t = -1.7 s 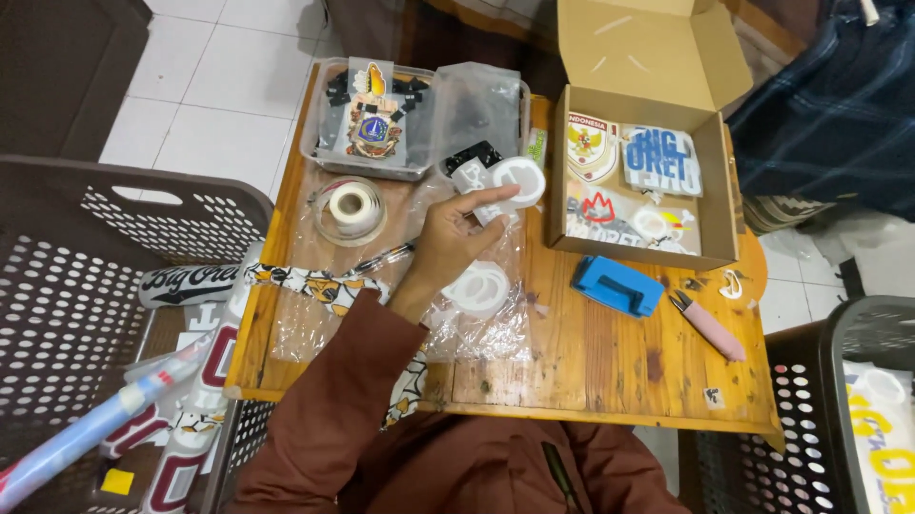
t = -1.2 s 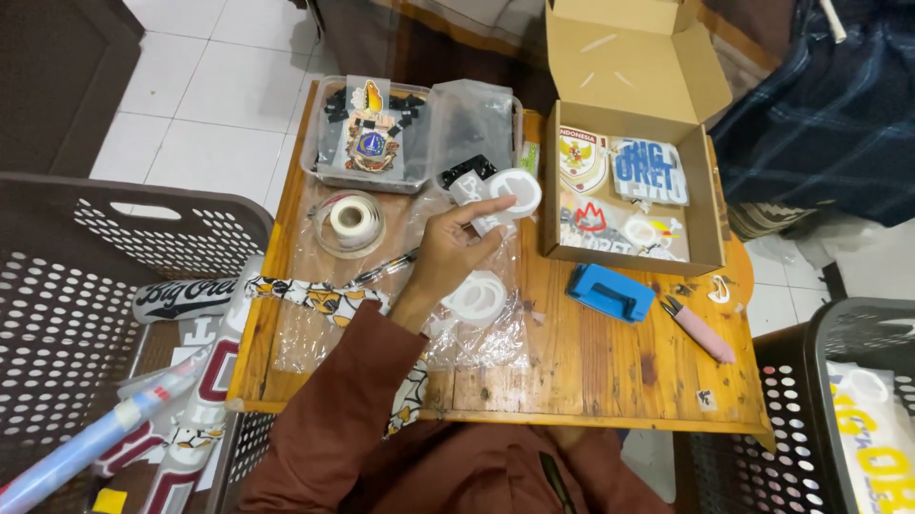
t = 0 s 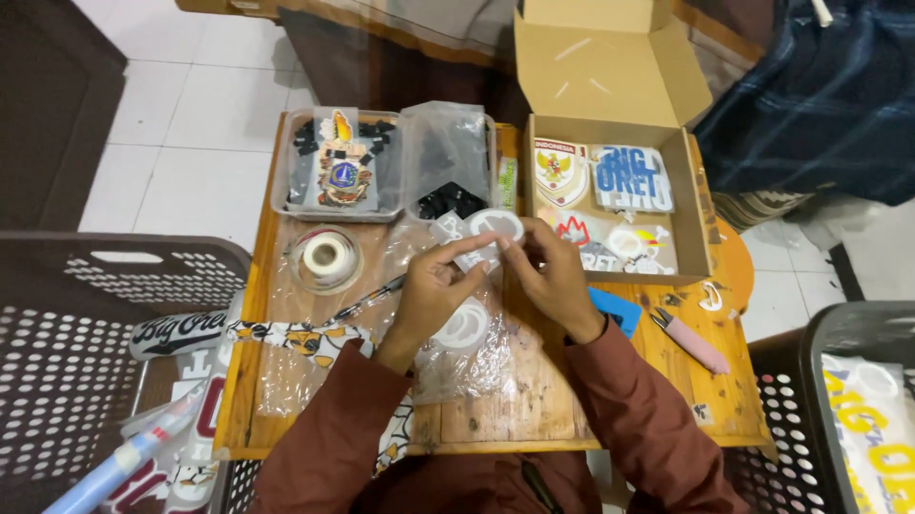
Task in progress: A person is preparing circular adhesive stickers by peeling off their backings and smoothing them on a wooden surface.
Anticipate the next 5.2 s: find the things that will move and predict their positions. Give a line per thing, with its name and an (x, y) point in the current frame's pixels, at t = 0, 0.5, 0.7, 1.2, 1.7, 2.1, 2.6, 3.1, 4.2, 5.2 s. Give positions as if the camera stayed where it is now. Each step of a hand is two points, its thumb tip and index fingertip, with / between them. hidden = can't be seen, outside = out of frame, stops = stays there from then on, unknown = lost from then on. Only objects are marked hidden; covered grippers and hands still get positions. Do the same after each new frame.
white ring with clear lettered sticker: (483, 236) (488, 242) (484, 243) (483, 255) (473, 243) stops
left hand: (490, 271)/(492, 234) (495, 267)/(486, 223) (475, 255)/(458, 209) (484, 255)/(481, 243) (470, 246)/(469, 240) (474, 248)/(472, 238) (472, 246)/(471, 238) (474, 252)/(472, 240) (472, 253)/(471, 244) (471, 245)/(468, 239)

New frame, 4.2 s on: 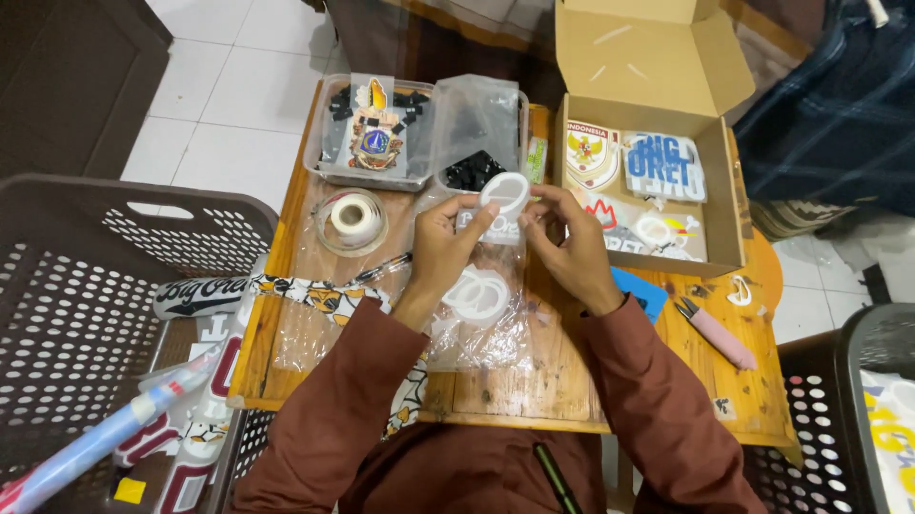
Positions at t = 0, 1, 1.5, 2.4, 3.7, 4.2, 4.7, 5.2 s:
left hand: (496, 211)/(495, 204) (495, 207)/(492, 201) (495, 207)/(492, 200) (494, 209)/(491, 200) (493, 210)/(490, 201) (483, 200)/(482, 193) (483, 199)/(478, 197) (474, 196)/(470, 193)
right hand: (526, 220)/(531, 190) (521, 222)/(526, 192) (521, 224)/(525, 195) (520, 229)/(523, 197) (521, 224)/(524, 194) (549, 206)/(554, 174) (544, 211)/(544, 183) (542, 215)/(540, 186)

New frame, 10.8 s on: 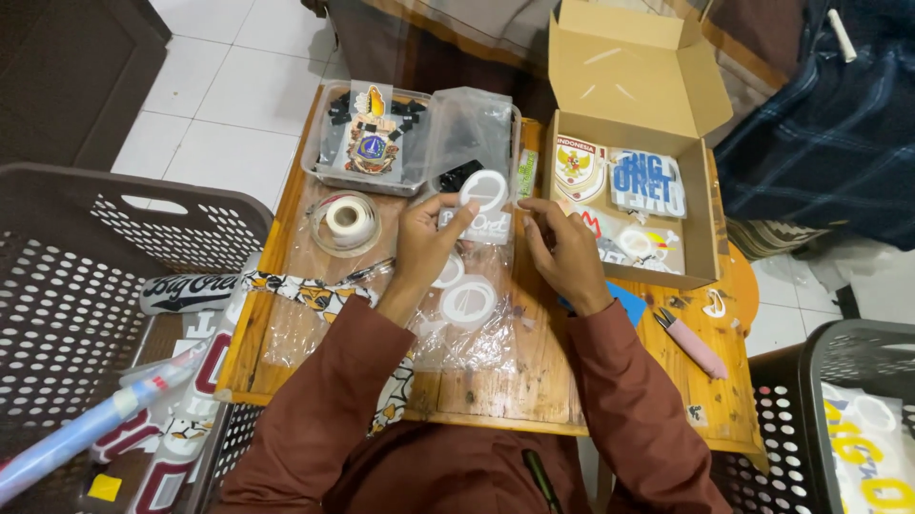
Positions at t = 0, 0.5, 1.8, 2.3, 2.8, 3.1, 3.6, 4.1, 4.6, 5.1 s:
white ring with clear lettered sticker: (480, 204) (477, 202) (493, 223) (494, 220) (484, 212) (482, 213) (491, 220) (495, 224) (501, 228) (505, 230)
blue hole punch: (622, 303) (622, 303) (622, 303) (598, 292) (589, 308) (584, 313) stops
left hand: (470, 204)/(468, 197) (472, 205)/(469, 198) (496, 229)/(493, 223) (497, 226)/(493, 220) (493, 221)/(488, 219) (484, 218)/(481, 216) (492, 222)/(489, 220) (498, 229)/(494, 228) stops
right hand: (528, 222)/(522, 207) (525, 225)/(519, 210) (563, 206)/(560, 199) (595, 304)/(608, 285) (580, 314)/(596, 308) (573, 318)/(587, 313) stops

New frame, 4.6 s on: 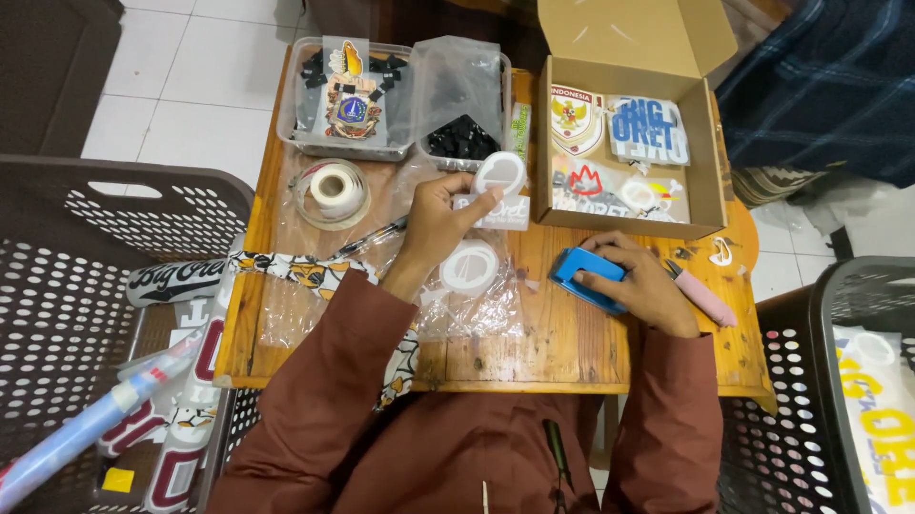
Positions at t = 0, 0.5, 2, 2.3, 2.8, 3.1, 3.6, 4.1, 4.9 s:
white ring with clear lettered sticker: (497, 188) (501, 190) (501, 186) (488, 182) (479, 180) (480, 183) (489, 169) (448, 263) (508, 222)
left hand: (498, 191)/(493, 192) (501, 192)/(496, 192) (500, 189)/(495, 187) (491, 185)/(485, 185) (484, 183)/(478, 184) (483, 185)/(480, 186) (492, 175)/(488, 175) (442, 253)/(440, 239) (507, 227)/(502, 223)
right hand: (577, 279)/(587, 274) (578, 278)/(587, 271) (579, 279)/(586, 268) (577, 278)/(584, 268) (575, 280)/(583, 269) (576, 281)/(584, 270) (578, 266)/(586, 248) (579, 247)/(594, 247) (573, 248)/(584, 241)

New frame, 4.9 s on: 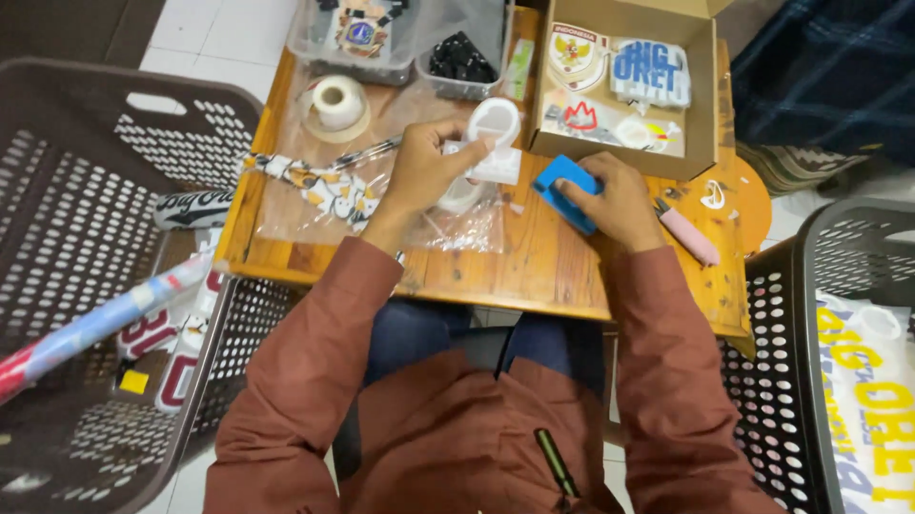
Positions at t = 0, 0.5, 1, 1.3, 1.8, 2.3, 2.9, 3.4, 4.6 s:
white ring with clear lettered sticker: (490, 137) (516, 77) (524, 94) (528, 106) (533, 111) (533, 109) (523, 101) (525, 110) (539, 117)
blue hole punch: (570, 193) (583, 161) (602, 137) (599, 135) (588, 139) (580, 141) (577, 128) (572, 141) (592, 170)
left hand: (488, 141)/(485, 139) (518, 82)/(514, 82) (527, 99)/(523, 100) (531, 107)/(526, 109) (534, 111)/(528, 113) (536, 108)/(531, 114) (522, 106)/(519, 110) (529, 115)/(518, 119) (540, 115)/(536, 120)
right hand: (561, 185)/(575, 180) (578, 158)/(601, 160) (600, 124)/(612, 124) (597, 120)/(608, 113) (578, 130)/(592, 118) (566, 136)/(583, 119) (559, 143)/(581, 119) (564, 157)/(574, 141) (593, 132)/(596, 126)

